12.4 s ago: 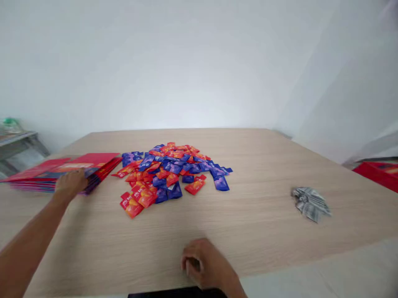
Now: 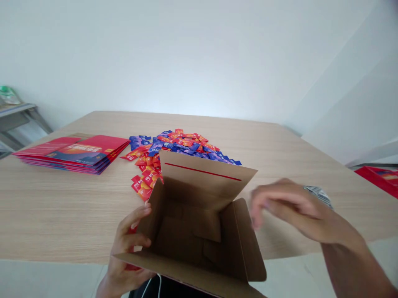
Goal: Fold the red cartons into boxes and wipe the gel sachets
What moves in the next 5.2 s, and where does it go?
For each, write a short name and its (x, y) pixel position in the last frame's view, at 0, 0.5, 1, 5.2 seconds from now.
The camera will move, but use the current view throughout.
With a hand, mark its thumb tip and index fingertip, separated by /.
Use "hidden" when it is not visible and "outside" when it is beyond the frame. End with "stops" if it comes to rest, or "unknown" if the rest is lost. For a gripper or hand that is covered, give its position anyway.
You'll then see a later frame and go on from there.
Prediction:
red printed carton: (196, 228) (197, 224) (176, 202) (103, 109)
red printed carton: (75, 150) (75, 150) (75, 150) (100, 181)
left hand: (151, 257)/(148, 243) (165, 260)/(157, 241) (143, 237)/(134, 236) (49, 189)/(59, 192)

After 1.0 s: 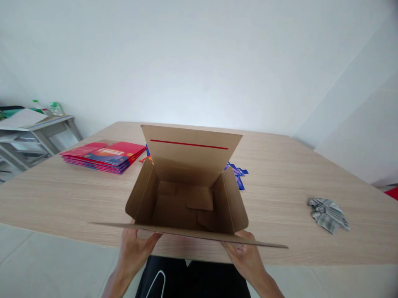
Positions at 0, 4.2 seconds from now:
red printed carton: (188, 195) (134, 121)
red printed carton: (104, 153) (129, 175)
left hand: (158, 226)/(150, 225) (89, 180)/(93, 185)
right hand: (219, 235)/(221, 243) (174, 174)/(171, 170)

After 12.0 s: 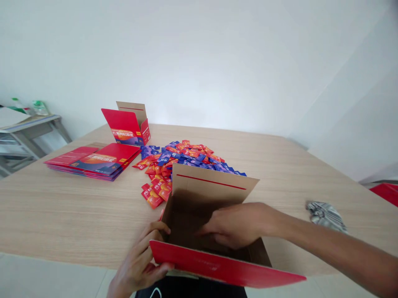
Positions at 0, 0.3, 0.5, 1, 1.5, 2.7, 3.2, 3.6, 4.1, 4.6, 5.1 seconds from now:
red printed carton: (208, 232) (192, 224) (186, 229) (173, 223) (148, 225) (1, 203) outside outside outside stops
left hand: (170, 265)/(164, 259) (157, 261)/(152, 259) (152, 270)/(149, 262) (130, 268)/(133, 246) (79, 295)/(98, 243) (66, 225)/(1, 238) (51, 206)/outside (39, 204)/outside (114, 171)/(106, 163) unknown

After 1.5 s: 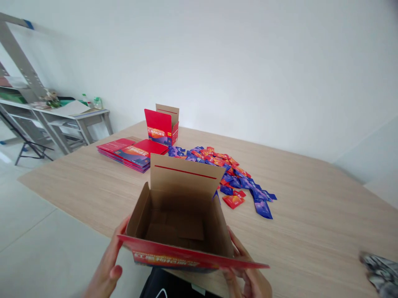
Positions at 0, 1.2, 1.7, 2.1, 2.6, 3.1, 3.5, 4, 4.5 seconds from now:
red printed carton: (182, 222) (76, 172) (73, 162) (71, 156) (75, 156) stops
red printed carton: (132, 151) (132, 151) (132, 151) (132, 151) (132, 151) (136, 147) (140, 143) (162, 157) (207, 188)
left hand: (116, 265)/(130, 225) (109, 201)/(68, 198) (100, 183)/(60, 184) (93, 178)/(53, 177) (146, 163)/(141, 155) unknown
right hand: (223, 264)/(219, 260) (113, 206)/(109, 188) (141, 212)/(128, 202) (155, 223)/(142, 218) (185, 226)/(173, 227) (186, 221)/(177, 225) (189, 219)/(180, 223) (198, 202)/(191, 209) (253, 197)/(241, 188)

